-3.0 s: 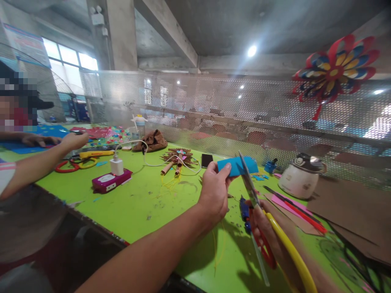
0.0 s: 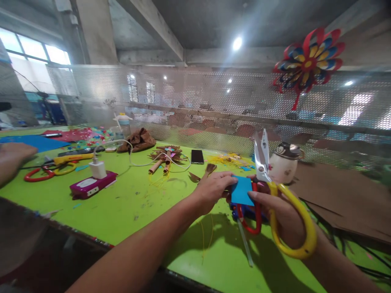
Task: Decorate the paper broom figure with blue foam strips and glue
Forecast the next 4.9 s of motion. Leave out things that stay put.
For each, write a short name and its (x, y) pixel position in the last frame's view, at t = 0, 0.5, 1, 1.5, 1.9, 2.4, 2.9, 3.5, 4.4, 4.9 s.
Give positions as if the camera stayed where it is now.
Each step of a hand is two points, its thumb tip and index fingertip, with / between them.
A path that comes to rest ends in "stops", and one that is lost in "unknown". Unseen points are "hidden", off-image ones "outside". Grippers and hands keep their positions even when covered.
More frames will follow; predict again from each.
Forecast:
scissors with yellow and red handles: hidden hidden (266, 181) (263, 179) (264, 177) (261, 179) (254, 186) (250, 193) (250, 196) (255, 189)
blue foam piece: (242, 191) (242, 187) (238, 184) (235, 172) (235, 177) (233, 170) (217, 160) (209, 154) (218, 157) (219, 157)
left hand: (240, 180)/(235, 185) (241, 187)/(234, 187) (239, 178)/(231, 182) (237, 174)/(229, 174) (235, 171)/(230, 175) (229, 164)/(227, 168) (217, 161)/(213, 161) (210, 157)/(204, 157) (213, 158)/(209, 161) (217, 161)/(210, 161)

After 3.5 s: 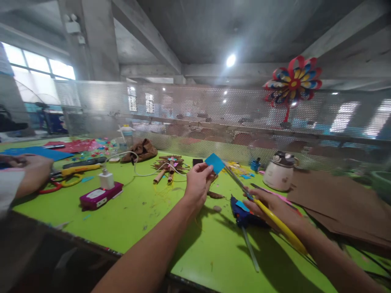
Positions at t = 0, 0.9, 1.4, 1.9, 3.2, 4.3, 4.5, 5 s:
scissors with yellow and red handles: (254, 199) (254, 202) (257, 196) (275, 185) (248, 202) stops
blue foam piece: (214, 164) (222, 166) (224, 166) (249, 196) (220, 165) (224, 166) stops
left hand: (215, 166)/(209, 166) (218, 167)/(214, 169) (222, 169)/(215, 170) (252, 198)/(252, 194) (220, 163)/(221, 167) (226, 165)/(226, 170) stops
right hand: (245, 205)/(244, 197) (245, 205)/(243, 198) (248, 197)/(248, 192) (258, 192)/(260, 180) (240, 201)/(237, 199) (239, 204)/(238, 197) stops

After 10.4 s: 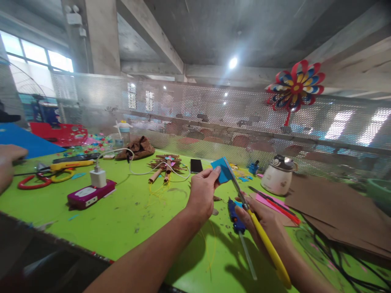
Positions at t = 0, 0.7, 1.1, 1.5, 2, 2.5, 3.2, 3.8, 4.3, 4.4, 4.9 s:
scissors with yellow and red handles: (248, 209) (247, 209) (246, 208) (244, 208) (261, 196) (252, 202) (245, 208) stops
blue foam piece: (222, 171) (221, 171) (220, 173) (219, 174) (225, 183) (220, 171) stops
left hand: (222, 168)/(224, 173) (222, 168)/(223, 174) (223, 169)/(222, 173) (220, 172)/(220, 175) (226, 178)/(225, 182) (221, 171)/(220, 174) (222, 171)/(220, 171) (222, 171)/(220, 172) stops
right hand: (237, 208)/(235, 204) (237, 207)/(234, 202) (236, 206)/(235, 207) (233, 207)/(233, 211) (252, 191)/(251, 202) (243, 203)/(240, 203) (235, 212)/(235, 200) (234, 211)/(234, 202) stops

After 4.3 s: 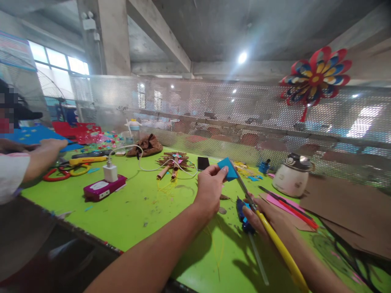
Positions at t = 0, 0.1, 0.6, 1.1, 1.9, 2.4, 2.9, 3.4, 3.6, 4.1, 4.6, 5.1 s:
scissors with yellow and red handles: (256, 209) (256, 209) (256, 210) (255, 209) (254, 209) (254, 209) (254, 209) (255, 209) (255, 209) (255, 209) (253, 209) (274, 196)
right hand: (244, 210)/(243, 202) (244, 210)/(242, 203) (244, 210)/(243, 204) (244, 208)/(242, 204) (244, 208)/(242, 205) (243, 208)/(243, 204) (244, 208)/(242, 203) (244, 209)/(243, 206) (244, 210)/(243, 207) (245, 211)/(243, 210) (244, 210)/(244, 211) (262, 195)/(268, 208)

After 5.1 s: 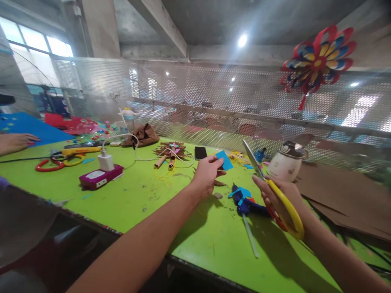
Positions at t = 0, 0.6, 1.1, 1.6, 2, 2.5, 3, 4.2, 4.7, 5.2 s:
scissors with yellow and red handles: (266, 181) (253, 189) (251, 190) (251, 191) (251, 191) (251, 191) (250, 190) (249, 191) (249, 192) (264, 181)
right hand: (255, 180)/(260, 192) (243, 192)/(244, 181) (241, 194)/(242, 186) (241, 194)/(241, 185) (240, 193)/(241, 188) (239, 193)/(240, 188) (240, 194)/(242, 189) (240, 195)/(240, 191) (239, 194)/(239, 195) (254, 181)/(254, 185)

